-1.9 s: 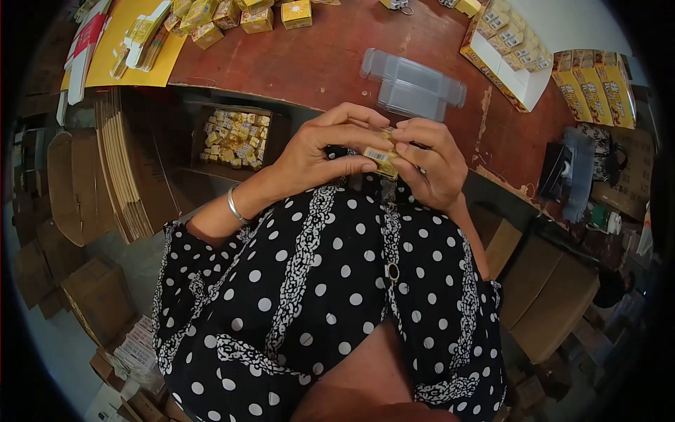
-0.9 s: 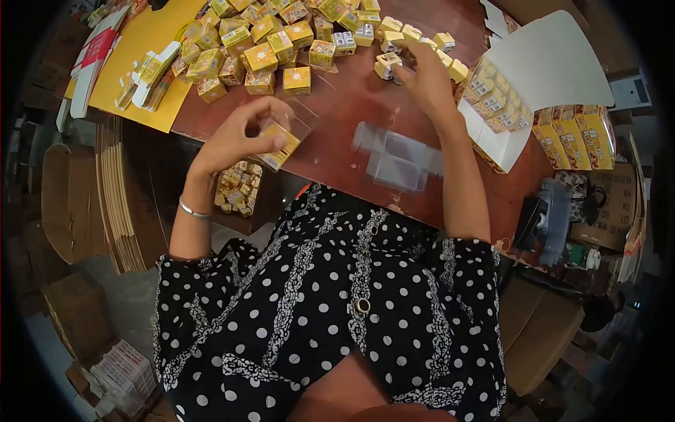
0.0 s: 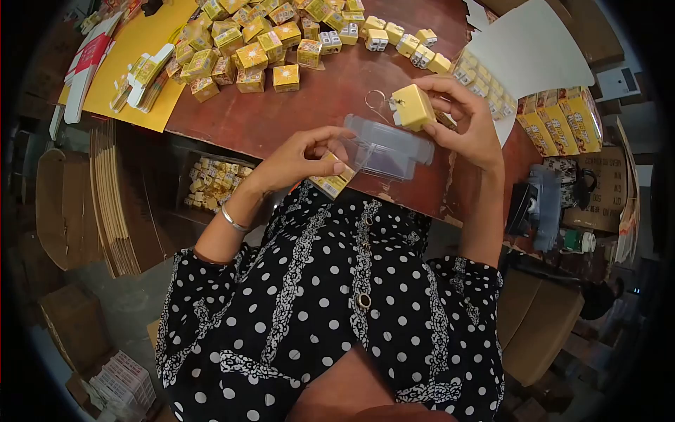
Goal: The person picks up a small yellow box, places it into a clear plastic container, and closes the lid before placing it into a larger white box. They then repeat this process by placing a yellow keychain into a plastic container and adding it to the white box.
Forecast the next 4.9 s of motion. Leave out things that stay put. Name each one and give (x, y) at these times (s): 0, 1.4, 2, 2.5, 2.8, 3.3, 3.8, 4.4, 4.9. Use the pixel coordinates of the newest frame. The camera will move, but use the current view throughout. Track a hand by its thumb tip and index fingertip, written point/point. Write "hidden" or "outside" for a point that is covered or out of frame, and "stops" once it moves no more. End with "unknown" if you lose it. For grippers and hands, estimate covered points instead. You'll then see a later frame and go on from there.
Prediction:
clear plastic container: (339, 167) (339, 174) (367, 166) (383, 171) (391, 184) (381, 205) (373, 228) (372, 232) (378, 218)
small yellow box: (332, 175) (341, 188) (364, 176) (377, 185) (386, 201) (377, 221) (369, 240) (368, 245) (372, 233)
yellow cube keychain: (411, 108) (390, 134) (450, 127) (397, 143) (394, 173) (385, 196) (375, 221) (375, 228) (380, 212)
left hand: (344, 167)/(352, 139) (314, 174)/(371, 130) (365, 176)/(378, 138) (383, 182)/(368, 114) (390, 199)/(374, 130) (379, 212)/(380, 173) (369, 209)/(371, 204) (376, 212)/(382, 205) (366, 219)/(381, 204)
right hand: (425, 124)/(420, 82) (403, 181)/(427, 121) (451, 143)/(482, 108) (400, 161)/(422, 119) (404, 176)/(432, 131) (394, 204)/(401, 178) (390, 220)/(397, 210) (391, 212)/(396, 212) (422, 214)/(424, 202)

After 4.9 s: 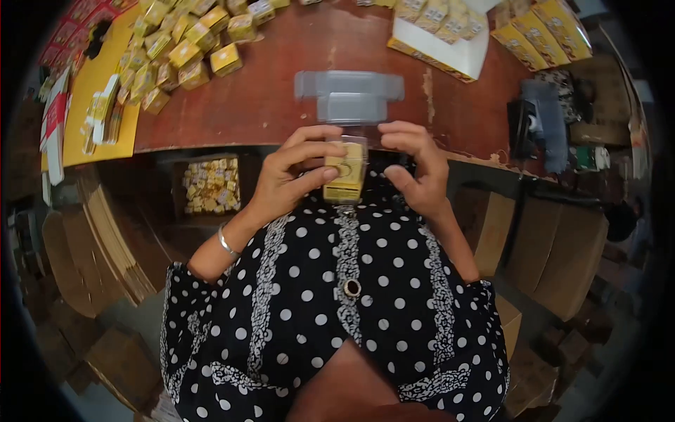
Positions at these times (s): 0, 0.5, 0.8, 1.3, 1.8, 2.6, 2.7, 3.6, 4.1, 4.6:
clear plastic container: (345, 169) (367, 133) (371, 130) (381, 137) (393, 126) (400, 111) (399, 110) (414, 155) (415, 150) (419, 150)
small yellow box: (343, 188) (365, 152) (371, 149) (379, 156) (389, 148) hidden hidden (403, 169) (418, 144) (422, 145)
yellow cube keychain: (344, 161) (366, 122) (370, 119) (381, 127) (392, 116) (399, 110) (400, 109) (418, 148) (408, 167) (411, 168)
left hand: (332, 174)/(343, 153) (348, 126)/(346, 105) (356, 125)/(355, 105) (366, 130)/(366, 109) (381, 130)/(382, 108) (390, 137)/(402, 129) (393, 136)/(402, 123) (404, 165)/(416, 123) (402, 164)/(407, 127) (410, 165)/(412, 127)
right hand: (394, 152)/(392, 137) (537, 147)/(534, 153) (535, 147)/(532, 150) (533, 160)/(529, 160) (549, 158)/(548, 158) (419, 131)/(438, 94) (416, 129)/(443, 95) (430, 169)/(439, 113) (533, 147)/(530, 149) (533, 161)/(529, 160)

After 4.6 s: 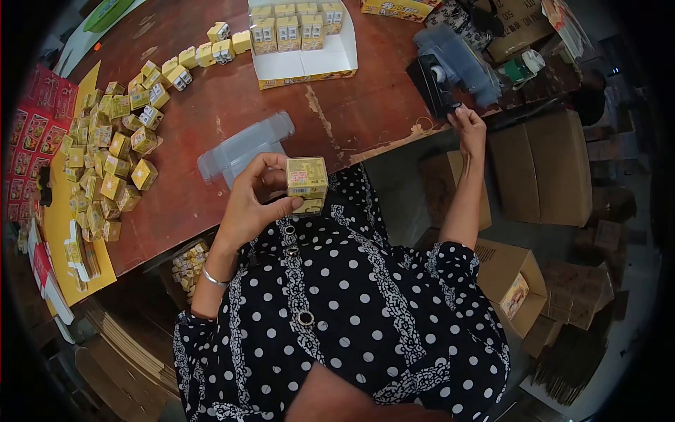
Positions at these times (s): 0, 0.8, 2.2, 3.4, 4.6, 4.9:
clear plastic container: (306, 183) (271, 162) (280, 154) (332, 27) stops
small yellow box: (306, 176) (247, 181) (266, 173) (325, 14) (274, 30) (274, 30)
yellow cube keychain: (307, 203) (242, 187) (244, 151) (327, 36) (283, 53) (283, 53)
left hand: (302, 201)/(292, 165) (280, 184)/(251, 149) (282, 187)/(280, 169) (257, 151)/(246, 119) (206, 167)/(200, 161) (228, 188)/(201, 159)
right hand: (458, 108)/(455, 110) (349, 151)/(357, 97) (313, 113)/(283, 137) (342, 33)/(337, 17) (250, 161)/(238, 148) (240, 185)/(225, 158)

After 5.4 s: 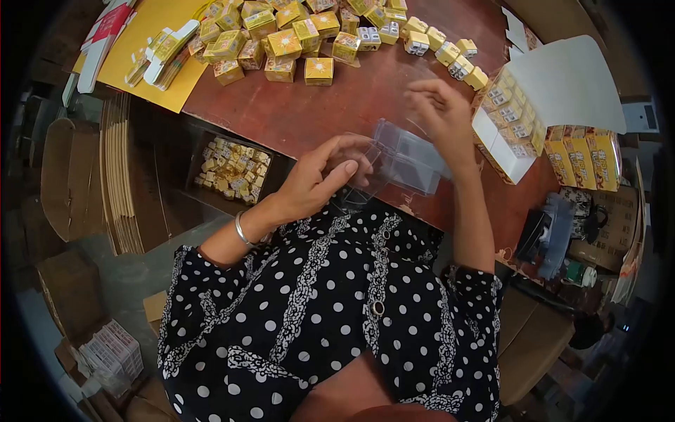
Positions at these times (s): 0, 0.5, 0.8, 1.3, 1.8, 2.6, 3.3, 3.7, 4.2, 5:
clear plastic container: (356, 174) (324, 147) (338, 137) (376, 158) (391, 168) (411, 182) (411, 188) (397, 157) (379, 155) (379, 135)
small yellow box: (319, 71) (347, 76) (410, 100) (426, 118) (403, 146) (416, 172) (417, 176) (390, 147) (374, 163) (379, 153)
yellow cube keychain: (417, 43) (417, 43) (417, 43) (417, 43) (417, 43) (417, 43) (417, 43) (417, 43) (418, 40) (440, 109)
left hand: (353, 164)/(367, 144) (302, 135)/(321, 114) (330, 137)/(325, 109) (382, 171)/(379, 128) (391, 173)/(389, 123) (409, 189)/(411, 141) (407, 187)/(420, 159) (397, 165)/(390, 125) (376, 171)/(384, 130) (364, 145)/(388, 105)
right hand: (413, 96)/(410, 85) (352, 90)/(348, 62) (411, 104)/(409, 77) (434, 142)/(448, 122) (419, 159)/(423, 126) (422, 180)/(433, 168) (435, 172)/(434, 174) (421, 179)/(423, 144) (412, 41)/(429, 35) (460, 128)/(456, 98)

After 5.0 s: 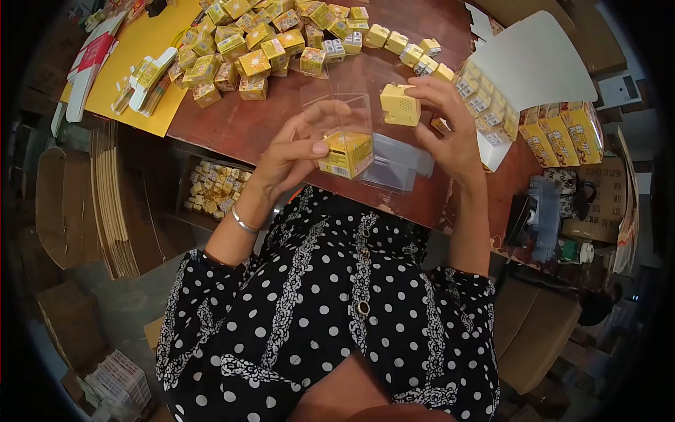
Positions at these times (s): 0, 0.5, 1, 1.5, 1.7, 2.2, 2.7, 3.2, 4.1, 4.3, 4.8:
clear plastic container: (344, 137) (372, 166) (400, 205) (383, 175) (385, 176) (388, 173) (386, 189) (373, 236) (370, 245) (371, 246) (403, 221)
small yellow box: (346, 154) (371, 182) (391, 218) (377, 183) (380, 187) (383, 186) (381, 213) (368, 249) (365, 256) (365, 257) (395, 236)
yellow cube keychain: (401, 105) (406, 142) (433, 129) (433, 137) (421, 140) (405, 147) (389, 181) (377, 230) (372, 242) (375, 242) (409, 216)
left hand: (327, 146)/(348, 107) (351, 175)/(386, 128) (383, 234)/(407, 173) (375, 192)/(373, 143) (381, 198)/(379, 144) (380, 193)/(376, 138) (380, 202)/(378, 140) (373, 226)/(375, 206) (370, 226)/(376, 219) (367, 242)/(379, 228) (392, 219)/(406, 202)
right hand: (421, 121)/(411, 92) (418, 166)/(415, 134) (440, 144)/(450, 124) (443, 153)/(460, 126) (423, 159)/(450, 133) (407, 164)/(431, 137) (397, 195)/(411, 155) (389, 232)/(396, 218) (386, 228)/(390, 223) (386, 239)/(391, 232) (551, 252)/(551, 248)

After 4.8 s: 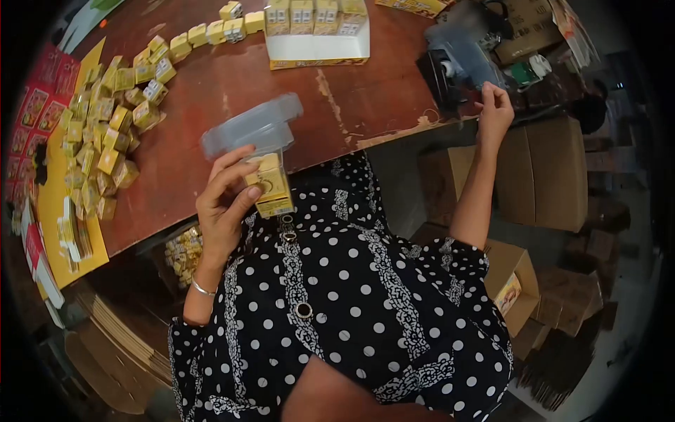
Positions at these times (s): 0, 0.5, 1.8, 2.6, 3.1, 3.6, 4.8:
clear plastic container: (271, 184) (285, 169) (278, 137) (280, 153) (295, 150) (303, 150) (307, 144)
small yellow box: (274, 203) (289, 188) hidden (290, 172) (314, 141) (307, 148) (313, 142)
yellow cube keychain: (268, 176) (282, 161) (276, 137) (278, 141) (285, 157) hidden hidden
left hand: (259, 191)/(257, 166) (274, 172)/(274, 145) (279, 164)/(284, 153) (287, 171)/(283, 151) (293, 171)/(273, 124) (303, 178)/(292, 134) (309, 171)/(293, 128)
right hand: (492, 86)/(490, 82) (459, 89)/(457, 93) (317, 147)/(329, 91) (294, 153)/(293, 124) (317, 151)/(321, 95) (469, 78)/(467, 78) (476, 105)/(474, 105)

